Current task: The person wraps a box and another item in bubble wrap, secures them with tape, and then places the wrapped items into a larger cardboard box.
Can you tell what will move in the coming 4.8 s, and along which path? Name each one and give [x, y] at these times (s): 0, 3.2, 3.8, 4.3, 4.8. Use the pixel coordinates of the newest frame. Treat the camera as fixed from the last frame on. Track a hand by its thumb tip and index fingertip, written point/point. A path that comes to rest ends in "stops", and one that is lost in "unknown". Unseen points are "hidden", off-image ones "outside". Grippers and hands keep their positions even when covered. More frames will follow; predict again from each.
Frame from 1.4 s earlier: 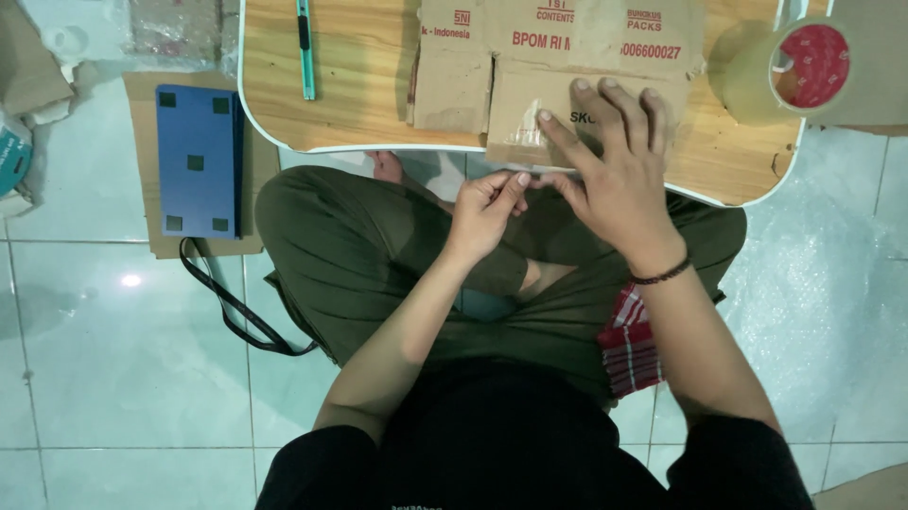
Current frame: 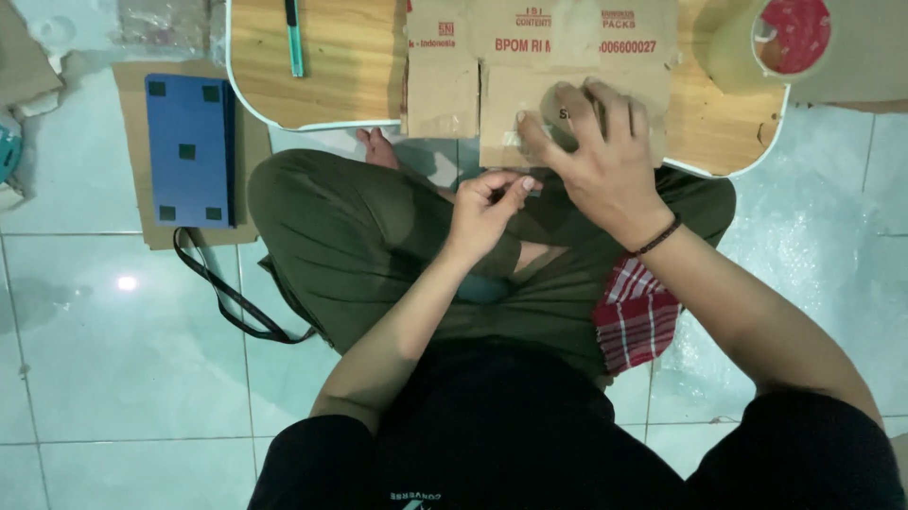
flat printed cardboard package: [536, 74] [558, 15] [577, 20] outside [525, 70]
left hand: [527, 188]/[536, 190] outside/[531, 52] outside/[529, 39] [513, 245]/[522, 245] [494, 249]/[495, 246]

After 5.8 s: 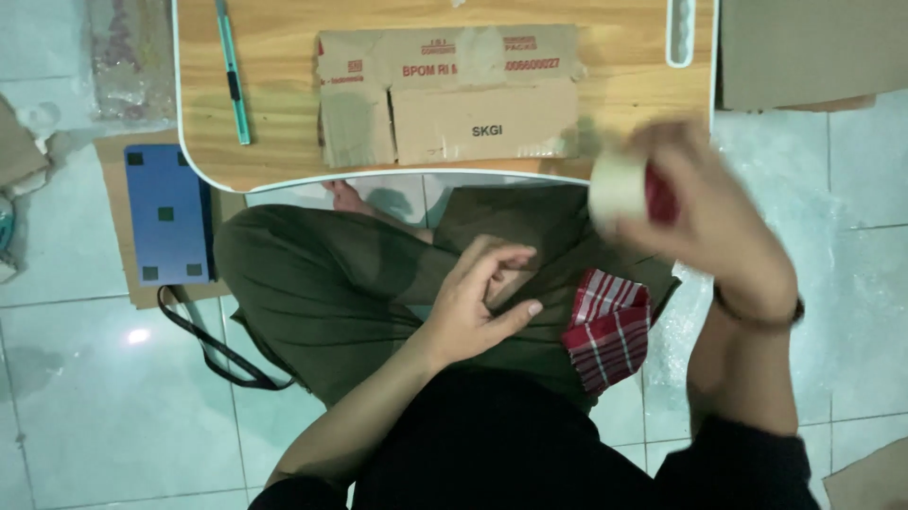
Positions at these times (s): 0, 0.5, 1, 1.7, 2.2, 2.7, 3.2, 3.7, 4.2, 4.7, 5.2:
clear tape roll with red core: [634, 193] [515, 322] [454, 279] [484, 293] [499, 270] [547, 259] [513, 310] [497, 229] [519, 267] [509, 261] [500, 256]
strip of clear tape: hidden hidden hidden hidden hidden hidden [501, 247] [474, 153] [501, 195] [499, 181] [500, 175]
left hand: [535, 308]/[531, 254] [507, 292]/[503, 274] [451, 227]/[454, 227] [494, 211]/[492, 213] [493, 262]/[502, 252] [518, 262]/[531, 261] [515, 213]/[515, 211] [482, 113]/[482, 111] [514, 162]/[512, 143] [519, 145]/[514, 71] [235, 99]/[194, 75]
right hand: [604, 225]/[620, 154] [516, 339]/[504, 278] [473, 310]/[501, 292] [473, 302]/[484, 252] [473, 307]/[487, 246] [509, 294]/[525, 235] [489, 314]/[487, 275] [493, 209]/[477, 183] [508, 256]/[500, 226] [505, 250]/[494, 222] [498, 244]/[491, 220]

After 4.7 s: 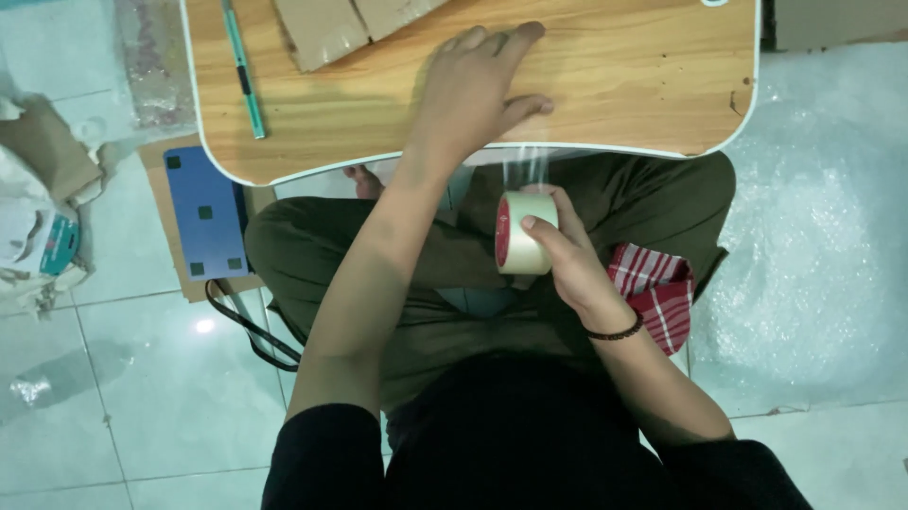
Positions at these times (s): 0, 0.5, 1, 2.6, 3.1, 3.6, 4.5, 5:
flat printed cardboard package: [348, 21] [348, 21] [348, 21] [348, 21] [348, 21] [348, 21] [425, 29] [453, 32]
clear tape roll with red core: [526, 232] [521, 227] [513, 227] hidden hidden hidden outside outside
teal utility knife: [243, 71] [234, 58] [186, 59] [400, 194] [247, 64] [248, 94] stops
strip of clear tape: [525, 147] [526, 141] [517, 148] [524, 139] [524, 139] [517, 139] [490, 203] [423, 238]
left hand: [546, 106]/[534, 21] [258, 85]/[216, 65] [210, 105]/[200, 80] [376, 228]/[392, 186] [268, 82]/[219, 51] [518, 172]/[529, 174] [511, 232]/[525, 243] [466, 273]/[481, 262]
right hand: [532, 221]/[522, 192] [525, 215]/[519, 190] [518, 205]/[509, 192] [670, 33]/[686, 7] unknown

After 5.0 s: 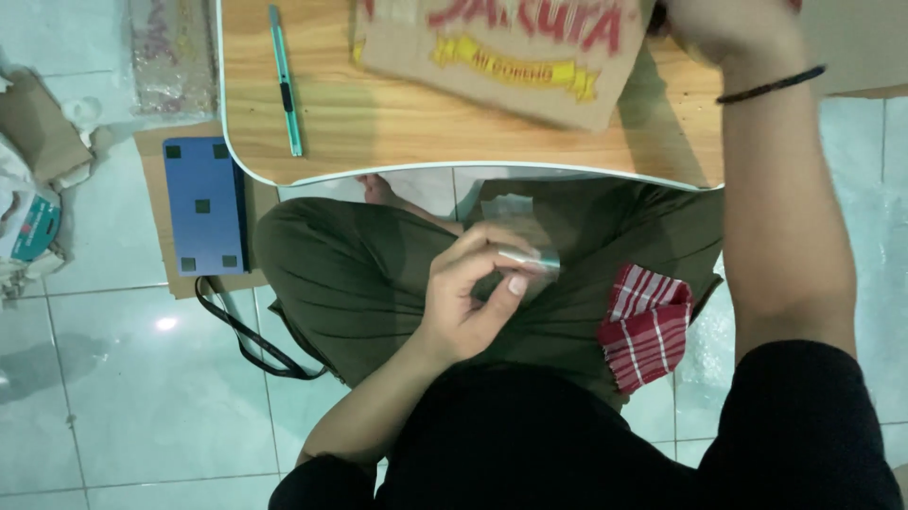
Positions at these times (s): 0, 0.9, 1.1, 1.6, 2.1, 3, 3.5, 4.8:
flat printed cardboard package: [504, 50] [483, 78] [482, 79] [474, 79] [468, 83] [465, 86] [477, 80] [475, 60]
strip of clear tape: [519, 241] [652, 30] [644, 28] [643, 20] [634, 16] [638, 56] [629, 99] [625, 136]
left hand: [524, 280]/[538, 271] outside/[612, 50] outside/[605, 35] outside/[611, 36] outside/[609, 19] outside/[617, 62] [572, 84]/[588, 135] [568, 134]/[601, 166]
right hand: outside/[643, 5] [593, 112]/[638, 50] [590, 117]/[633, 60] [581, 121]/[656, 47] [575, 123]/[659, 33] [581, 137]/[598, 45] [600, 143]/[627, 39] [607, 136]/[617, 91]

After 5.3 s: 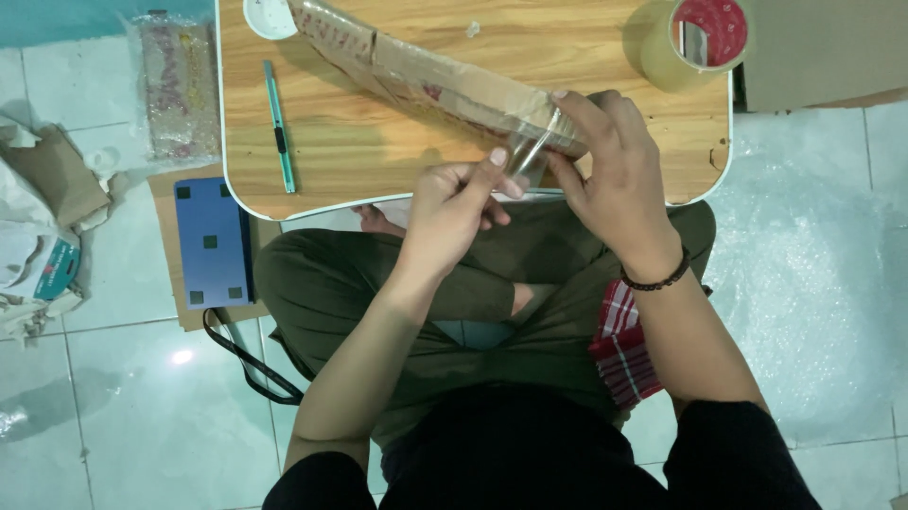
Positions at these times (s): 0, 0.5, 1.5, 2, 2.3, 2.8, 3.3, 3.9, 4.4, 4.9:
flat printed cardboard package: [440, 82] [461, 68] [494, 61] [514, 55] [510, 68] [510, 74] [500, 70] [494, 55] [484, 86] [486, 40]
strip of clear tape: [528, 149] [547, 120] [548, 109] [557, 101] [539, 117] hidden hidden hidden hidden hidden
left hand: [495, 154]/[513, 197] [521, 115]/[535, 155] [538, 104]/[532, 144] [556, 109]/[516, 113] [513, 133]/[496, 102] [503, 106]/[495, 79] [573, 167]/[537, 83] [557, 143]/[515, 74] [513, 212]/[514, 165] [414, 40]/outside
right hand: [549, 155]/[560, 92] [571, 132]/[546, 67] [563, 74]/[572, 43] [577, 67]/[590, 63] [566, 97]/[575, 96] [565, 93]/[575, 109] [568, 116]/[568, 80] [548, 125]/[565, 91] [561, 75]/[567, 32] [560, 5]/outside

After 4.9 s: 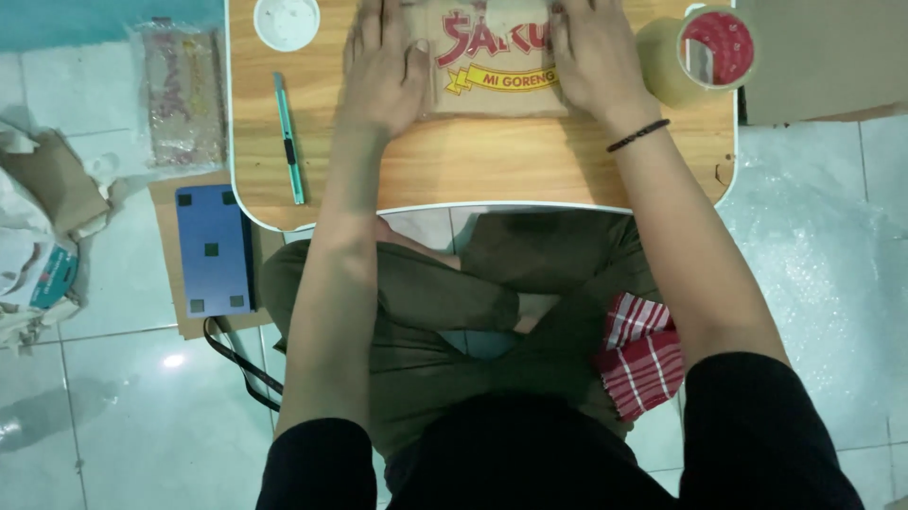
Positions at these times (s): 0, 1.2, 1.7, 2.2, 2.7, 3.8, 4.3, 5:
flat printed cardboard package: [490, 50] [491, 49] [491, 47] [491, 44] [495, 50] [454, 98] [501, 166] [479, 111]
left hand: [418, 47]/outside [469, 116]/outside [484, 108]/outside [492, 99]/outside [489, 105]/outside [391, 119]/[365, 127] [571, 248]/[572, 222] [428, 156]/[367, 115]
right hand: [562, 19]/outside [534, 27]/outside [527, 26]/outside [526, 25]/outside [528, 120]/outside [551, 136]/[558, 95] [598, 161]/[600, 152] [579, 160]/[595, 122]

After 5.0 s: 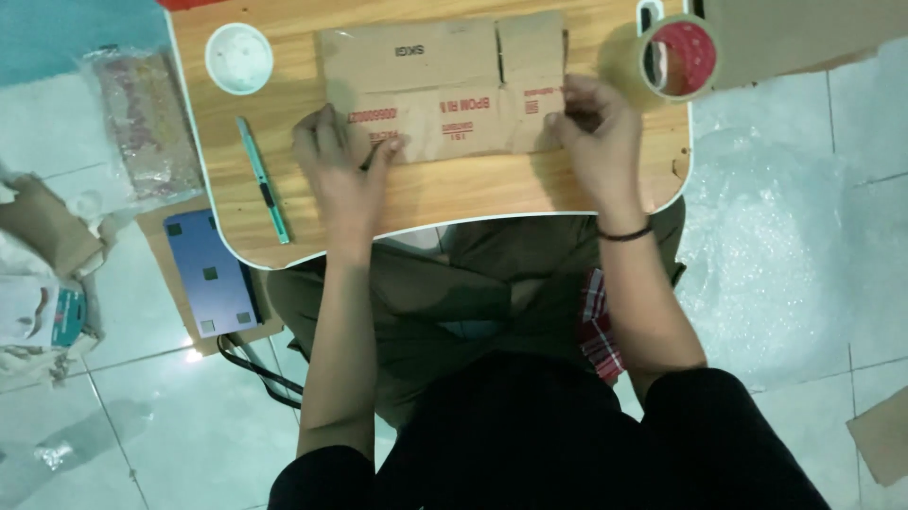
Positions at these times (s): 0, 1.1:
flat printed cardboard package: [444, 88] [410, 95]
left hand: [400, 140]/[333, 109] [348, 103]/[307, 74]
right hand: [554, 123]/[565, 82] [521, 184]/[524, 160]

